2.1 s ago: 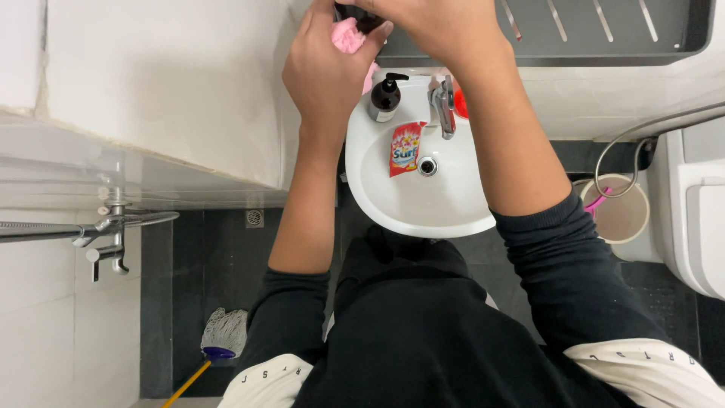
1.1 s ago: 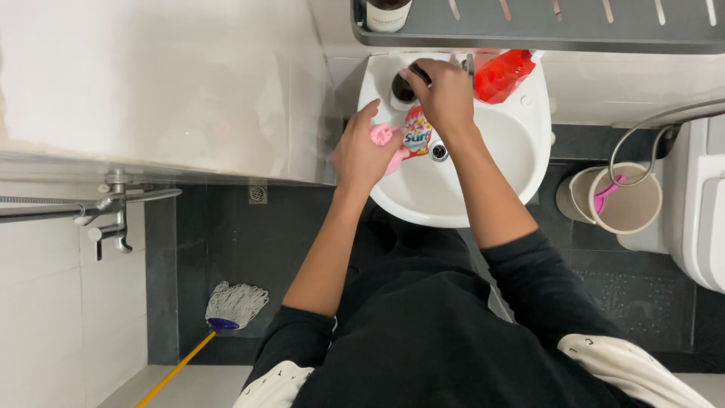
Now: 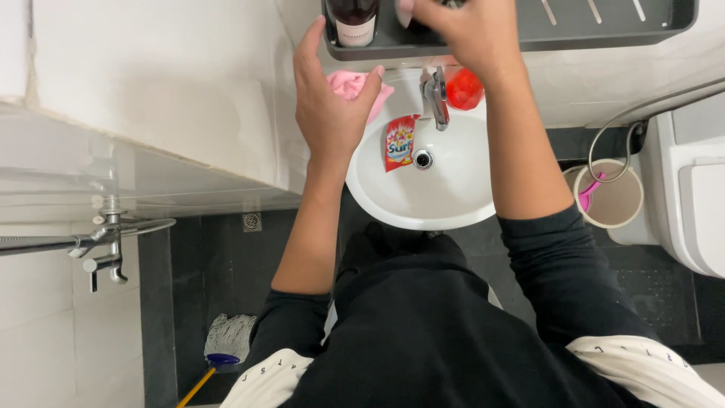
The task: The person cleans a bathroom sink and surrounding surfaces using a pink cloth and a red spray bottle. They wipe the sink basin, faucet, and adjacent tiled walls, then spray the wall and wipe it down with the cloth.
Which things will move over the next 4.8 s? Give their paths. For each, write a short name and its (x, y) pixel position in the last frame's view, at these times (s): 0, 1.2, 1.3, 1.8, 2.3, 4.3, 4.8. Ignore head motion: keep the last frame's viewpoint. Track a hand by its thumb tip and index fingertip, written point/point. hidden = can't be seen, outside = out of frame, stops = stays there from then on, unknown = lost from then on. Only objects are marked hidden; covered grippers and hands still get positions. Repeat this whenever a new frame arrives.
pink cloth: (355, 87) (426, 75) (427, 76) (426, 79) (411, 85) (440, 128) (429, 121)
brown pump bottle with white label: (425, 14) outside outside (410, 0) stops
left hand: (378, 71)/(320, 23) (444, 63)/outside (446, 63)/outside (449, 68)/outside (425, 83)/(409, 39) (444, 97)/(428, 68) (430, 91)/(414, 63)
right hand: (418, 6)/(430, 1) outside outside outside (471, 33)/(455, 32) unknown

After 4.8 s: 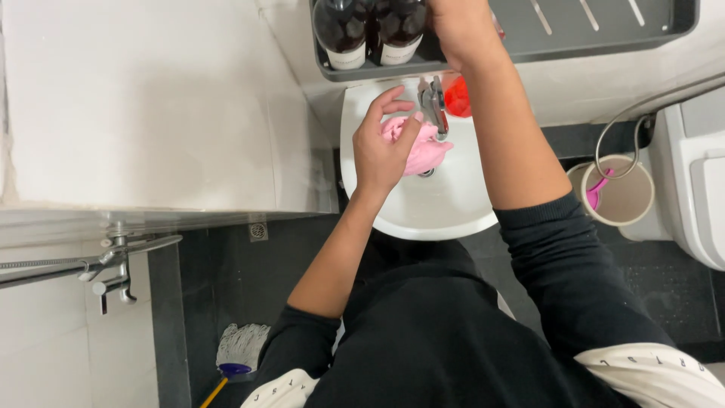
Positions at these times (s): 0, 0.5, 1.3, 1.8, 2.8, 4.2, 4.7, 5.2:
pink cloth: (418, 146) (411, 140) (423, 136) (429, 134) hidden (458, 159) (421, 154) (423, 192)
red spray bottle: (458, 97) (458, 97) (434, 88) (440, 97) (461, 115) (493, 136) (427, 132) (425, 142)
left hand: (418, 117)/(401, 87) (413, 114)/(393, 84) (422, 118)/(407, 92) (436, 121)/(414, 83) (469, 146)/(407, 113) (496, 177)/(477, 125) (429, 130)/(429, 109) (434, 150)/(433, 131)

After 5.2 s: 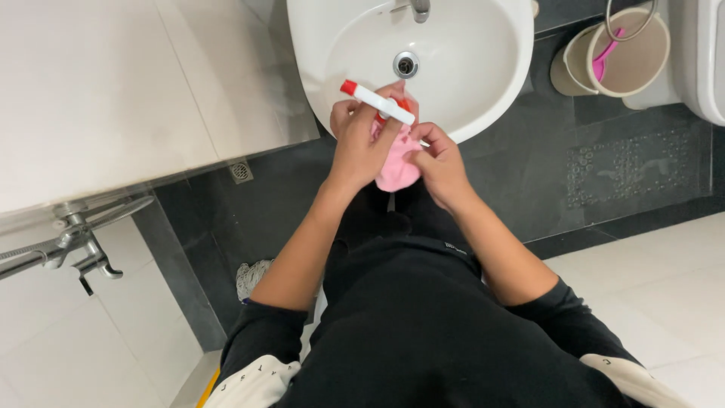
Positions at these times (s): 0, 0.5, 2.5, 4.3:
pink cloth: (397, 162) (388, 174) (402, 187) hidden
red spray bottle: (391, 110) (363, 133) (383, 143) (356, 128)
left hand: (402, 117)/(399, 95) (379, 124)/(377, 128) (401, 137)/(396, 140) (372, 112)/(368, 118)
right hand: (407, 154)/(409, 137) (489, 9)/outside unknown

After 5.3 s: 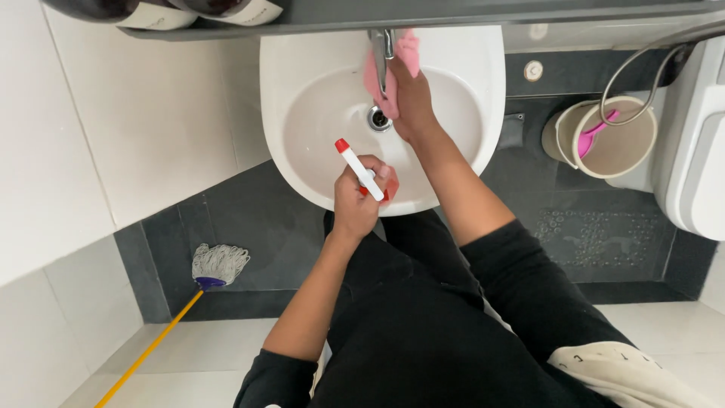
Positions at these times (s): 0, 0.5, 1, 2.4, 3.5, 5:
pink cloth: (391, 70) (381, 70) (379, 76) (400, 85) (415, 79) (505, 194)
red spray bottle: (372, 179) (368, 177) (367, 177) (379, 180) (377, 179) (412, 176)
left hand: (383, 168)/(380, 172) (384, 167)/(378, 170) (395, 176)/(382, 175) (381, 174)/(377, 135) (381, 171)/(378, 133) (461, 128)/(441, 135)
right hand: (394, 58)/(383, 58) (369, 83)/(390, 50) (371, 80)/(380, 52) (386, 101)/(405, 72) (403, 94)/(422, 43) (514, 191)/(526, 175)

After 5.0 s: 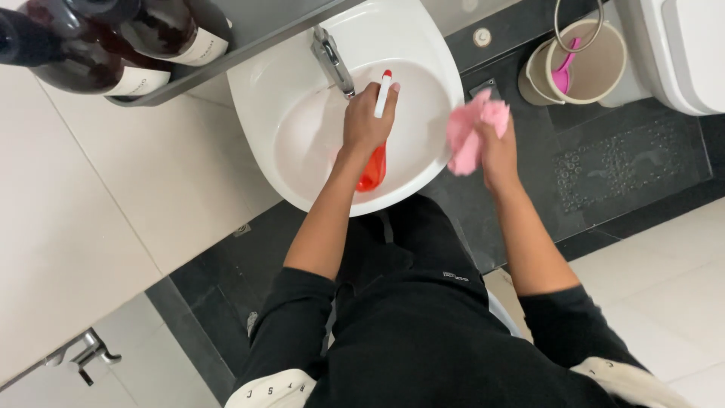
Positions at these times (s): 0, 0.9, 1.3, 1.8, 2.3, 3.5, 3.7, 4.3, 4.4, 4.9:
pink cloth: (473, 130) (437, 50) (415, 38) (402, 23) (372, 10) (453, 143) (463, 134) (447, 39) (459, 35) (455, 77)
red spray bottle: (373, 153) (322, 163) (324, 162) (324, 163) (323, 164) (362, 200) (366, 212) (356, 206) (358, 208) (354, 214)
left hand: (396, 86)/(384, 102) (308, 134)/(307, 125) (310, 134)/(308, 125) (313, 132)/(311, 124) (310, 135)/(305, 127) (404, 128)/(396, 141) (407, 142)/(393, 165) (390, 140)/(378, 163) (388, 139)/(380, 162) (382, 148)/(375, 170)
right hand: (480, 123)/(487, 103) (417, 80)/(421, 49) (401, 77)/(397, 46) (391, 55)/(384, 22) (353, 28)/outside (455, 136)/(462, 113) (471, 128)/(479, 106) (454, 49)/(445, 33) (456, 54)/(451, 35) (434, 104)/(439, 88)

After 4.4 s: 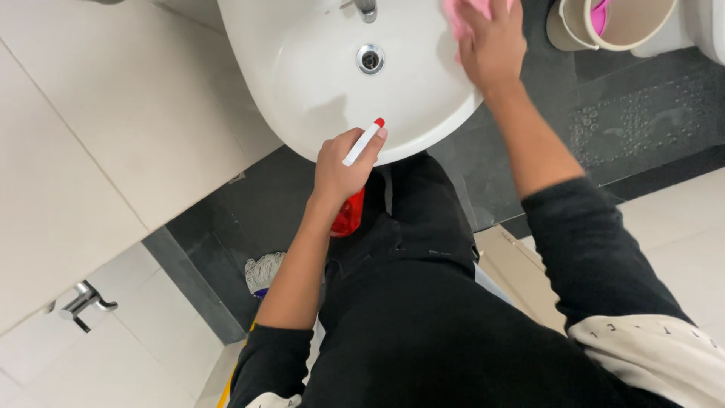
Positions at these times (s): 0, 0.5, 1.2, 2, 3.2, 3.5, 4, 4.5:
pink cloth: (467, 16) (461, 62) (398, 127) (440, 109) (367, 74) (432, 22) (373, 47) (350, 78)
red spray bottle: (349, 202) (345, 208) (342, 202) (334, 210) (335, 216) (331, 218) (333, 215) (338, 216)
left hand: (382, 131)/(374, 155) (376, 140)/(368, 163) (362, 136)/(360, 157) (348, 140)/(348, 162) (331, 140)/(337, 157) (329, 147)/(336, 164) (334, 144)/(340, 162) (335, 144)/(342, 158)
right hand: (463, 38)/(458, 16) (438, 91)/(443, 74) (388, 150)/(396, 137) (431, 128)/(442, 116) (370, 106)/(361, 80) (406, 53)/(419, 16) (354, 78)/(360, 36) (338, 108)/(342, 75)

